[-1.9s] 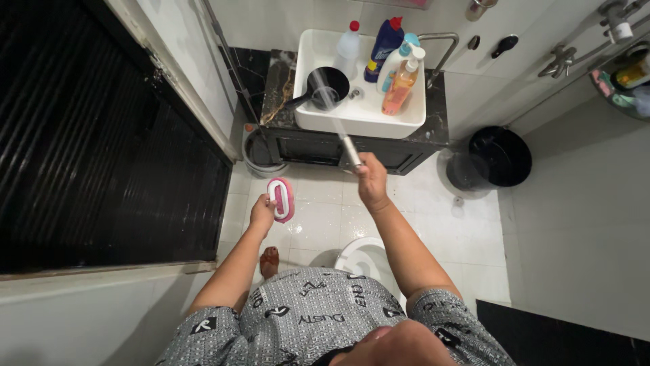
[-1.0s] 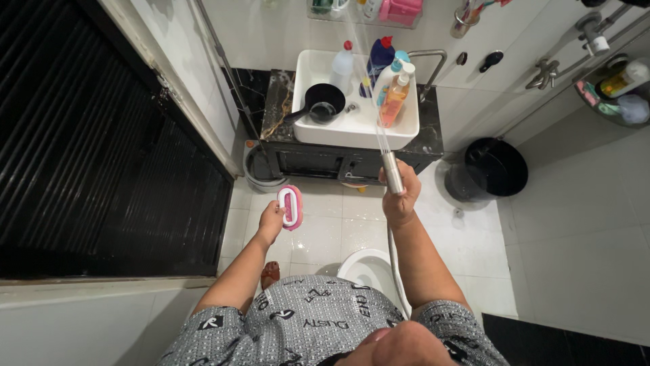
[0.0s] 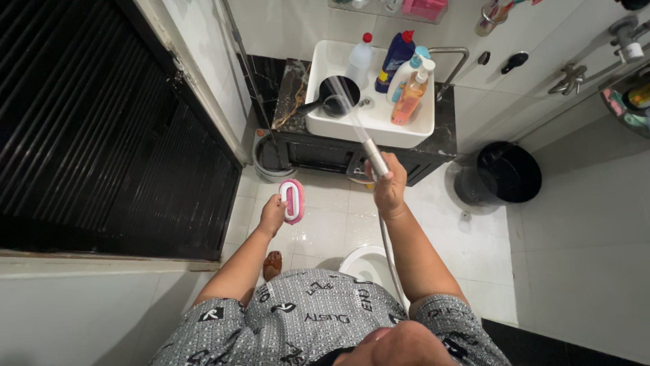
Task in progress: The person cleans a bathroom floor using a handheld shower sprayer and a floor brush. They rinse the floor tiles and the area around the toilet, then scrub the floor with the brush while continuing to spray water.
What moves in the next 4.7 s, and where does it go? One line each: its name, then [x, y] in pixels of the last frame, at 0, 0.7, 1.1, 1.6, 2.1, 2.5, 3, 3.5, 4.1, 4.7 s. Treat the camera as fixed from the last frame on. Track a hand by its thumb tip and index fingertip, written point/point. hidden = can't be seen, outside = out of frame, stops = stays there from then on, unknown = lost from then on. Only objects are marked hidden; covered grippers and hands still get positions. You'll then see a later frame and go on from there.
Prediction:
metal handheld sprayer: [378, 161] [359, 175] [357, 177] [327, 159] [275, 173] [262, 170] [251, 171] [248, 167] [295, 118] [303, 116]
pink scrub sponge with white handle: [291, 200] [291, 202] [289, 202] [289, 204] [280, 208] [267, 208] [257, 206] [253, 196] [251, 190] [251, 191]
left hand: [287, 201]/[286, 197] [287, 201]/[285, 198] [286, 203]/[284, 200] [285, 206]/[281, 202] [274, 208]/[272, 205] [262, 206]/[259, 203] [252, 204]/[249, 200] [249, 193]/[248, 190] [247, 189]/[246, 185] [247, 189]/[245, 184]
right hand: [389, 173]/[370, 161] [373, 186]/[353, 178] [371, 185]/[352, 179] [339, 169]/[332, 168] [283, 181]/[289, 174] [268, 174]/[278, 172] [255, 176]/[265, 176] [253, 171]/[264, 173] [298, 125]/[297, 135] [306, 124]/[301, 132]

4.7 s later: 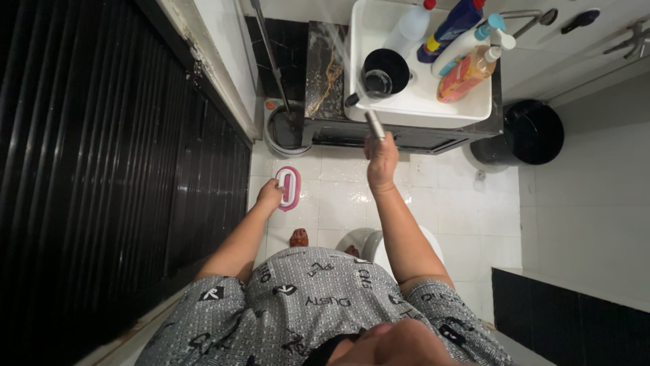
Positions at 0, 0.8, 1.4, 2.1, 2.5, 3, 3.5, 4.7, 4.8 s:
metal handheld sprayer: [377, 128] [333, 160] [320, 182] [325, 155] [325, 137] [320, 135] [320, 140] [329, 180] [335, 178]
pink scrub sponge with white handle: [287, 188] [282, 192] [290, 190] [288, 190] [284, 193] [281, 196] [279, 196] [307, 216] [306, 215]
left hand: [284, 187]/[279, 181] [279, 191]/[275, 185] [287, 190]/[284, 186] [285, 190]/[280, 184] [280, 193]/[276, 189] [277, 196]/[273, 192] [276, 196]/[272, 193] [301, 218]/[297, 213] [302, 218]/[298, 214]
right hand: [385, 141]/[371, 143] [336, 168]/[340, 169] [324, 191]/[332, 189] [328, 162]/[338, 159] [326, 146]/[336, 143] [322, 143]/[330, 141] [323, 147]/[331, 147] [336, 187]/[344, 182] [340, 185]/[347, 180]

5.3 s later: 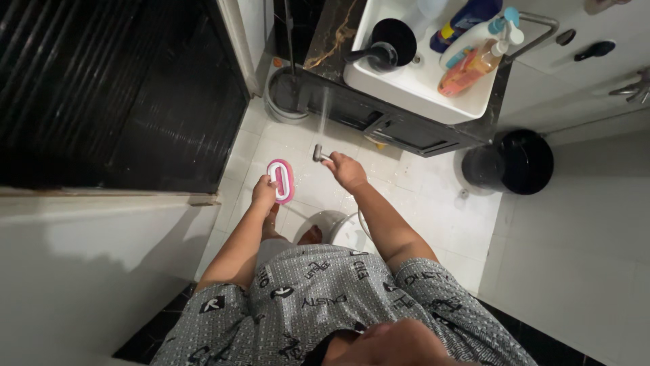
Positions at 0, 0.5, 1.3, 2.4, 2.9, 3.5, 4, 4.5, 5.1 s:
metal handheld sprayer: [321, 155] [376, 147] [420, 173] [397, 178] [355, 177] [339, 176] [307, 172] [283, 180] [291, 177]
pink scrub sponge with white handle: [280, 180] [281, 182] [309, 175] [305, 171] [271, 162] [268, 161] [260, 164] stops
left hand: [277, 182]/[274, 178] [277, 184]/[276, 181] [305, 176]/[303, 173] [299, 171]/[297, 168] [267, 163]/[266, 160] [263, 161]/[262, 158] [256, 165]/[255, 162] stops
right hand: [324, 162]/[333, 161] [377, 154]/[383, 158] [419, 178]/[424, 183] [397, 185]/[401, 193] [356, 184]/[363, 189] [341, 183]/[348, 189] [307, 178]/[315, 183] [287, 185]/[297, 186] [294, 183]/[303, 187]

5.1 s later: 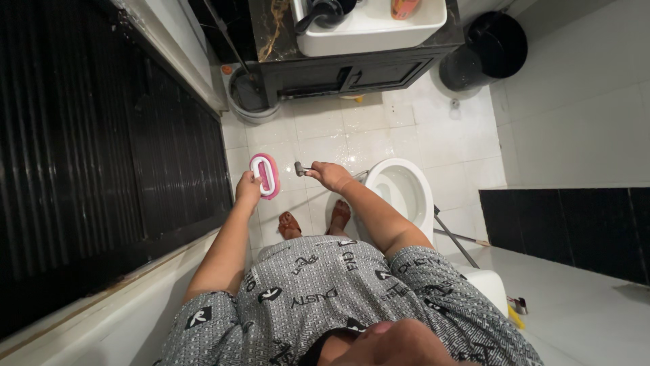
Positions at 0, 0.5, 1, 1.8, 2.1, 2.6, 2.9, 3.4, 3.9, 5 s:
metal handheld sprayer: [302, 169] [323, 155] [313, 155] [348, 140] [341, 148] [390, 131] [387, 139] [416, 123] [440, 117] [450, 94]
pink scrub sponge with white handle: [265, 176] [267, 175] [265, 173] [263, 168] [274, 166] [303, 154] [328, 120] [369, 100] [409, 105] [437, 96]
left hand: [261, 178]/[259, 175] [263, 175]/[262, 173] [261, 174]/[260, 171] [260, 169]/[257, 165] [271, 167]/[270, 164] [300, 155]/[297, 151] [325, 110]/[319, 107] [370, 92]/[366, 91] [413, 96]/[414, 102] [438, 89]/[442, 92]
right hand: [307, 172]/[316, 172] [325, 160]/[333, 163] [315, 160]/[324, 162] [350, 145]/[356, 152] [344, 154]/[351, 158] [390, 138]/[392, 145] [397, 142]/[393, 152] [422, 130]/[422, 134] [443, 123]/[442, 130] [452, 98]/[449, 108]

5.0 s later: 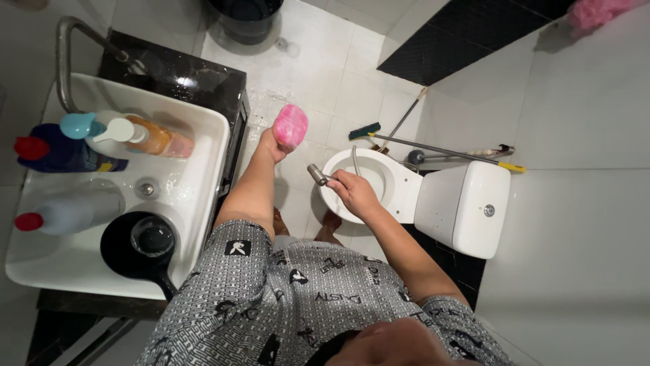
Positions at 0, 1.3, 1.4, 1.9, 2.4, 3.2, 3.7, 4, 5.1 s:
metal handheld sprayer: [321, 176] [311, 167] [315, 158] [347, 113] [377, 76] [448, 32] [510, 113] [500, 117] [511, 96]
pink scrub sponge with white handle: [290, 126] [284, 118] [287, 111] [314, 64] [346, 60] [431, 26] [515, 59] [561, 72] hidden
left hand: [283, 121]/[290, 119] [268, 97]/[284, 100] [270, 92]/[285, 95] [302, 39]/[315, 45] [354, 50]/[350, 49] [429, 28]/[430, 21] [523, 47]/[525, 50] [570, 62]/[567, 72] unknown
right hand: [329, 182]/[333, 181] [320, 172]/[325, 171] [324, 166]/[329, 165] [357, 117]/[358, 119] [384, 82]/[386, 87] [453, 41]/[447, 51] [519, 119]/[497, 110] [511, 121]/[493, 115] [513, 97]/[500, 92]

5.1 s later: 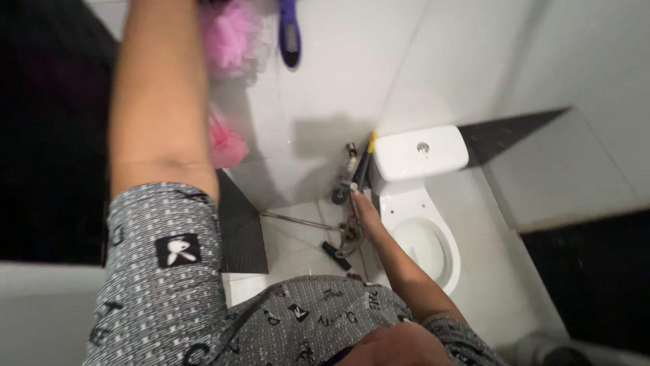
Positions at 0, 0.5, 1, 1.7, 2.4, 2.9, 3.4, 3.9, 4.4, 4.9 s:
metal handheld sprayer: [352, 191] [349, 200] [383, 205] [361, 231] [342, 254] [334, 253] [340, 247] [331, 249] [309, 213] [307, 216]
toilet brush with steel and cream handle: [305, 223] [305, 223] [305, 223] [305, 223] [305, 223] [294, 239] [293, 238] [290, 228] [301, 219] [298, 212]
right hand: [357, 191]/[349, 202] [353, 200]/[345, 212] [391, 199]/[376, 207] [354, 234]/[358, 236] [337, 256]/[338, 261] [328, 257]/[330, 258] [333, 250]/[334, 251] [327, 255]/[328, 254] [305, 224]/[308, 215] [299, 224]/[301, 217]

